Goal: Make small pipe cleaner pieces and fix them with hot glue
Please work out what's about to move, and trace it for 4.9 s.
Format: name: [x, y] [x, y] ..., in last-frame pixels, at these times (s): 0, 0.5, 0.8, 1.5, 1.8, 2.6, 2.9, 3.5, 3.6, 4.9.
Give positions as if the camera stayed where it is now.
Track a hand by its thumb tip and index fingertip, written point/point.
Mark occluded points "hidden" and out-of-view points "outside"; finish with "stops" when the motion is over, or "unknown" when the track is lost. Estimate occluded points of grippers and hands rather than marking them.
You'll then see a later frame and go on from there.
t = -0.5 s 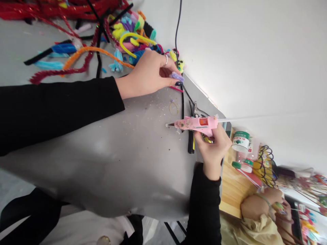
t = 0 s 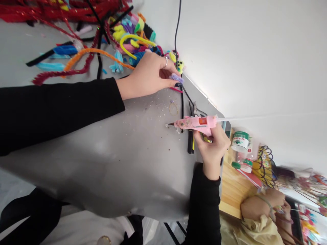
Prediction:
pink hot glue gun: [197, 124] [205, 124] [211, 123] [199, 123] [198, 124] [196, 125] [195, 126] [196, 125] [195, 126] [204, 125]
right hand: [201, 128]/[202, 131] [203, 128]/[205, 133] [206, 128]/[208, 135] [198, 127]/[202, 128] [198, 129]/[201, 134] [197, 129]/[199, 131] [196, 130]/[197, 130] [196, 129]/[198, 129] [196, 130]/[198, 129] [204, 130]/[210, 143]

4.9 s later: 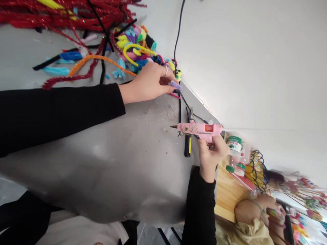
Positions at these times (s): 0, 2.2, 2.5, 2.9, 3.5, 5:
pink hot glue gun: [200, 129] [257, 121] [218, 113] [207, 115] [206, 118] [206, 118]
small purple pipe cleaner piece: [175, 85] [175, 85] [175, 88] [176, 94] [178, 110] [181, 109]
left hand: [177, 89]/[177, 88] [177, 85]/[176, 87] [176, 88]/[176, 87] [179, 96]/[180, 95] [181, 111]/[177, 113] [180, 108]/[183, 110]
right hand: [200, 134]/[206, 146] [255, 127]/[246, 139] [227, 116]/[222, 125] [211, 119]/[209, 122] [182, 120]/[184, 110] [182, 115]/[178, 109]

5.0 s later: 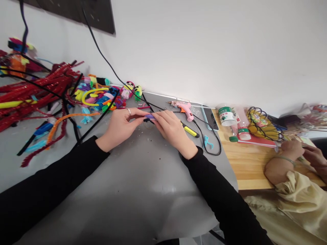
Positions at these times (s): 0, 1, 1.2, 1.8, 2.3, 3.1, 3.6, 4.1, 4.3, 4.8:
orange pipe cleaner: [69, 116] [69, 116] [69, 116] [73, 110] [105, 106] [153, 99] [160, 117] [164, 122] [162, 124] [162, 124]
left hand: [146, 117]/[150, 117] [140, 114]/[142, 112] [132, 112]/[135, 111] [73, 111]/[72, 113] unknown
right hand: [153, 121]/[149, 117] [168, 115]/[160, 109] [168, 115]/[160, 110] [169, 116]/[159, 112] [167, 117]/[157, 114] [164, 115]/[169, 102] [172, 111]/[166, 112] [171, 111]/[169, 114] [165, 114]/[163, 118] [163, 116]/[161, 121]

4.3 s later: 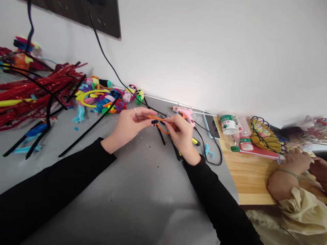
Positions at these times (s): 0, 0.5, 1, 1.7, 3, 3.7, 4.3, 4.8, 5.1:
orange pipe cleaner: [162, 130] [162, 131] [162, 133] [155, 121] [151, 118] [154, 118] [155, 120] [160, 125] [160, 125]
left hand: [160, 121]/[156, 115] [161, 123]/[158, 118] [161, 124]/[157, 121] [155, 113]/[149, 114] [146, 107]/[143, 111] [153, 114]/[148, 112] [155, 119]/[155, 117] [160, 126]/[162, 124] [160, 127]/[163, 123]
right hand: [166, 121]/[163, 125] [164, 123]/[161, 127] [163, 125]/[158, 127] [157, 126]/[154, 120] [160, 124]/[156, 123] [164, 121]/[159, 120] [165, 122]/[159, 122] [165, 123]/[165, 128] [165, 121]/[164, 125]

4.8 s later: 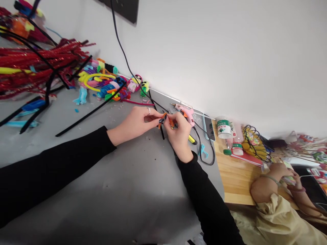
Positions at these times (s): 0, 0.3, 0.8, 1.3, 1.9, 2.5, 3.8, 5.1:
orange pipe cleaner: [165, 118] [164, 119] [163, 116] [156, 113] [156, 109] [156, 112] [158, 115] [158, 116]
left hand: [163, 120]/[165, 119] [163, 120]/[165, 117] [163, 115]/[159, 112] [157, 109]/[157, 107] [155, 105]/[152, 103] [155, 107]/[152, 106] [157, 111]/[156, 108] [160, 110]/[155, 110]
right hand: [168, 117]/[167, 122] [168, 116]/[166, 120] [166, 118]/[160, 113] [163, 120]/[155, 111] [170, 115]/[166, 114] [170, 117]/[169, 120] [158, 120]/[158, 112] [163, 119]/[154, 109]

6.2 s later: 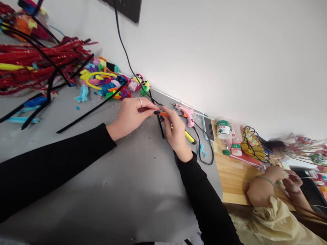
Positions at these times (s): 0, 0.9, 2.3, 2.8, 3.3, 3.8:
right hand: [166, 118]/[159, 108] [166, 117]/[162, 118] stops

